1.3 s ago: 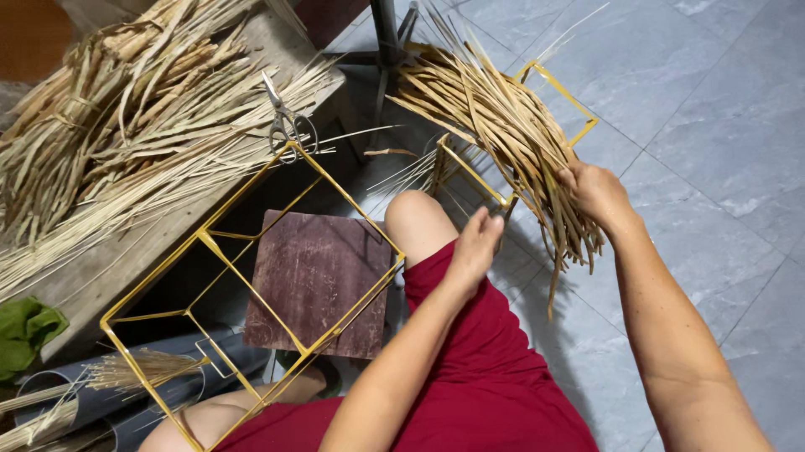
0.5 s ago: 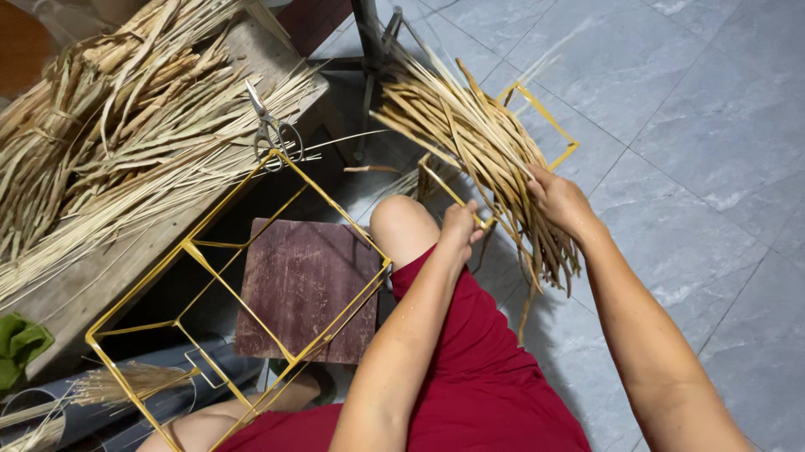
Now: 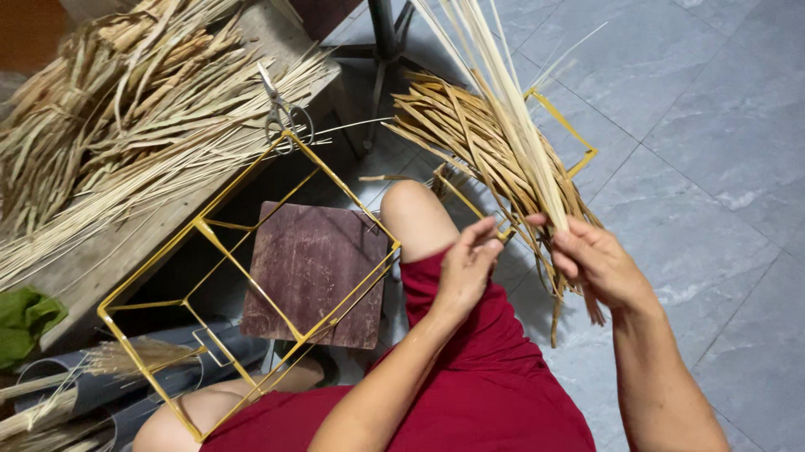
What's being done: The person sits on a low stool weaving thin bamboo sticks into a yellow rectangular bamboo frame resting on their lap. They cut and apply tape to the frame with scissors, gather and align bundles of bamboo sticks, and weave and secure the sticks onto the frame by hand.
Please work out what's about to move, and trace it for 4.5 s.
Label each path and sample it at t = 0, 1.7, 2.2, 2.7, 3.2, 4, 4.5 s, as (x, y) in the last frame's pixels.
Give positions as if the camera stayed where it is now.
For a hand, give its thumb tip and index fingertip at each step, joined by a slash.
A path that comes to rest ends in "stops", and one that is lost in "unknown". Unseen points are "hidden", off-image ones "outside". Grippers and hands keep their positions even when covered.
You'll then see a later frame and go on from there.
yellow rectangular frame: (249, 282) (249, 282) (249, 282) (249, 282) (249, 282) (251, 267) (250, 260)
bundle of pale bamboo sticks: (518, 126) (516, 145) (512, 146) (529, 155) stops
right hand: (555, 234)/(530, 222) (557, 211)/(556, 209) (562, 228)/(560, 233) (578, 222)/(591, 203) (393, 183)/(385, 173) (338, 171)/(329, 163) (334, 173)/(326, 170)

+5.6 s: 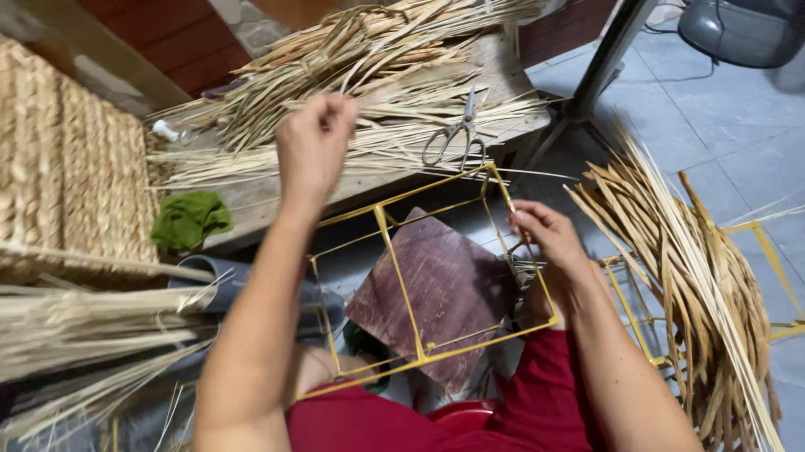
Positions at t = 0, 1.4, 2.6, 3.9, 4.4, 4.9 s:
yellow rectangular frame: (415, 282) (392, 320) (419, 295) (397, 317) stops
flat tan dried fiber strip: (377, 100) (502, 333) (353, 394) (333, 446) (368, 439) (332, 375)
left hand: (350, 110)/(346, 118) (311, 401)/(305, 376) (316, 401)/(315, 380) (315, 414)/(312, 408) (311, 425)/(302, 413) (323, 414)/(317, 408)
right hand: (520, 215)/(511, 205) (522, 356)/(520, 348) (374, 400)/(377, 393) outside (330, 361)/(314, 369) (364, 433)/(358, 403)

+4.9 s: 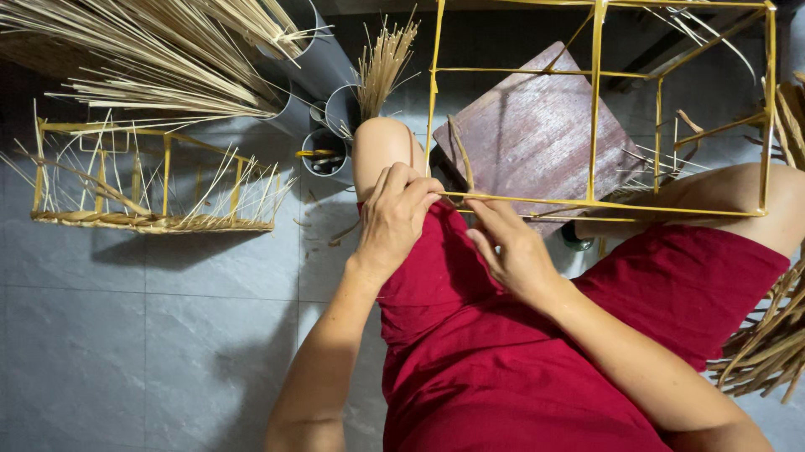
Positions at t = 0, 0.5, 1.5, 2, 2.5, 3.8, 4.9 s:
yellow rectangular frame: (594, 107) (595, 104) (574, 112) (573, 113) (574, 112) (594, 102) (592, 105)
flat tan dried fiber strip: (463, 161) (469, 231) (451, 84) (454, 83) (450, 89) (463, 77) (425, 87)
thin bamboo stick: hidden hidden hidden hidden outside (563, 107) (441, 136)
left hand: (436, 198)/(435, 188) (428, 202)/(440, 179) (422, 186)/(421, 191) (424, 187)/(424, 187) (424, 187)/(425, 187) (430, 179)/(429, 180) (430, 176)/(417, 161)
right hand: (472, 231)/(470, 204) (462, 222)/(450, 234) outside outside outside (642, 37)/(647, 41) (442, 154)/(446, 155)

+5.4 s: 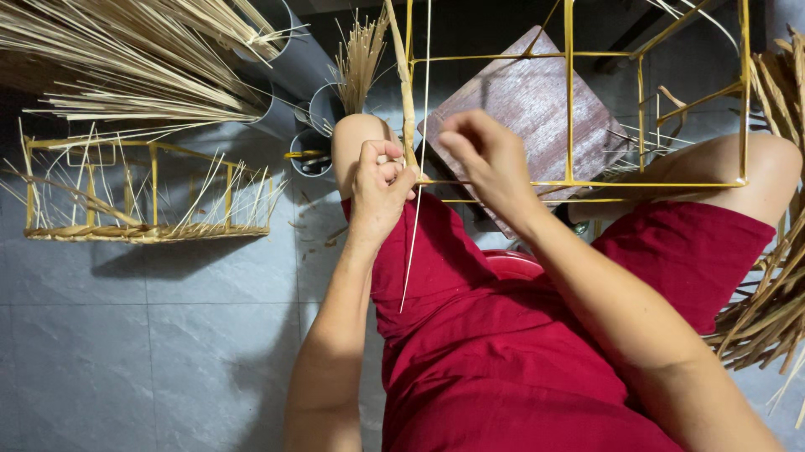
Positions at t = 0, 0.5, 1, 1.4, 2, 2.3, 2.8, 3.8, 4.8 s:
flat tan dried fiber strip: (405, 78) (405, 70) (412, 66) (425, 129) (469, 222) (443, 79) (438, 73) (497, 136) (431, 94)
thin bamboo stick: (424, 126) (437, 125) (427, 124) (395, 117) (374, 117) (393, 117) (420, 119) (382, 118) (366, 107)
left hand: (414, 167)/(398, 152) (414, 167)/(427, 149) (417, 170)/(425, 168) (424, 195)/(423, 179) (418, 189)/(421, 175) (423, 177)/(418, 174) (426, 171)/(416, 175) (423, 174)/(420, 164) (423, 178)/(419, 178)
right hand: (446, 144)/(448, 148) (423, 187)/(427, 130) (414, 176)/(416, 150) (437, 184)/(437, 176) (453, 192)/(441, 203) (495, 166)/(457, 174) (432, 186)/(434, 147) (490, 111)/(463, 125) outside

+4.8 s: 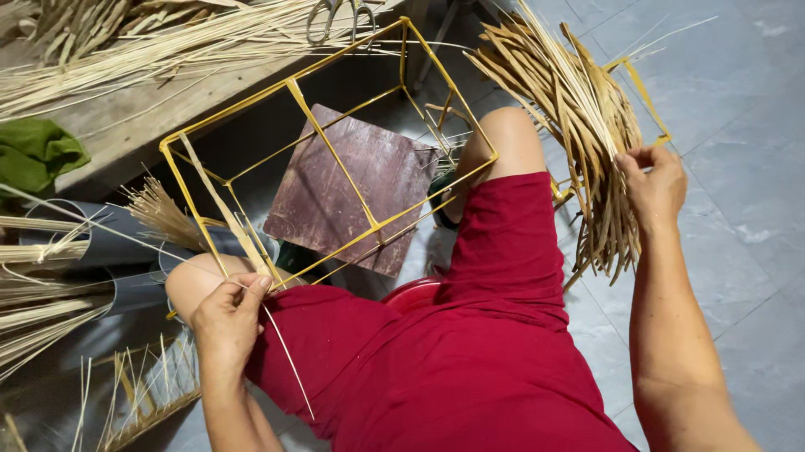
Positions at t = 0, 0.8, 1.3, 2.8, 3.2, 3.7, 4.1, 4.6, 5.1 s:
thin bamboo stick: (170, 255) (164, 256) (161, 256) (157, 243) (160, 232) (149, 225) (149, 221) (159, 226) (164, 235)
thin bamboo stick: hidden (612, 97) (614, 110) (649, 132) (610, 124) (571, 138) (492, 138) (494, 142) (642, 127)
right hand: (621, 156)/(632, 154) (634, 155)/(638, 154) (639, 158)/(645, 152) (653, 128)/(651, 109) (610, 129)/(611, 115) (570, 142)/(561, 133) (497, 149)/(488, 136) (497, 135)/(490, 126) (652, 154)/(651, 150)

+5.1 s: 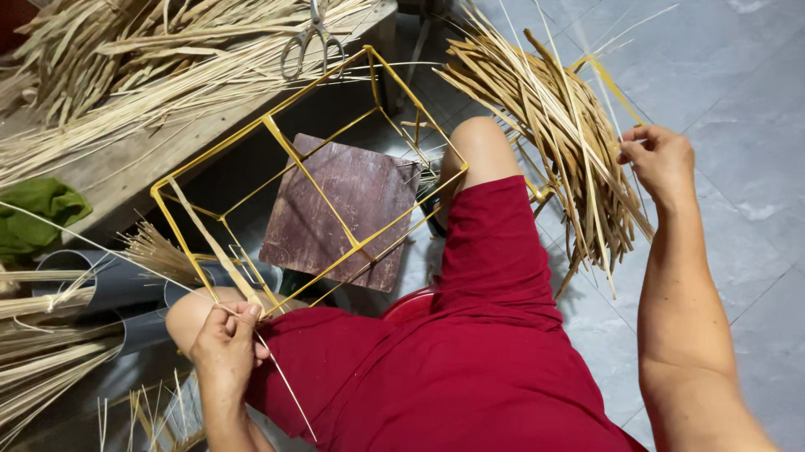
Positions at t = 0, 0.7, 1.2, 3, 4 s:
thin bamboo stick: (157, 274) (158, 273) (156, 272) (217, 277) (235, 279)
thin bamboo stick: (614, 119) (607, 105) hidden hidden hidden
thin bamboo stick: hidden hidden (581, 122) (317, 164) (247, 243)
right hand: (627, 145)/(626, 140) (628, 139)/(628, 139) (597, 123)/(605, 126) (331, 76)/(332, 88) (238, 222)/(246, 218)

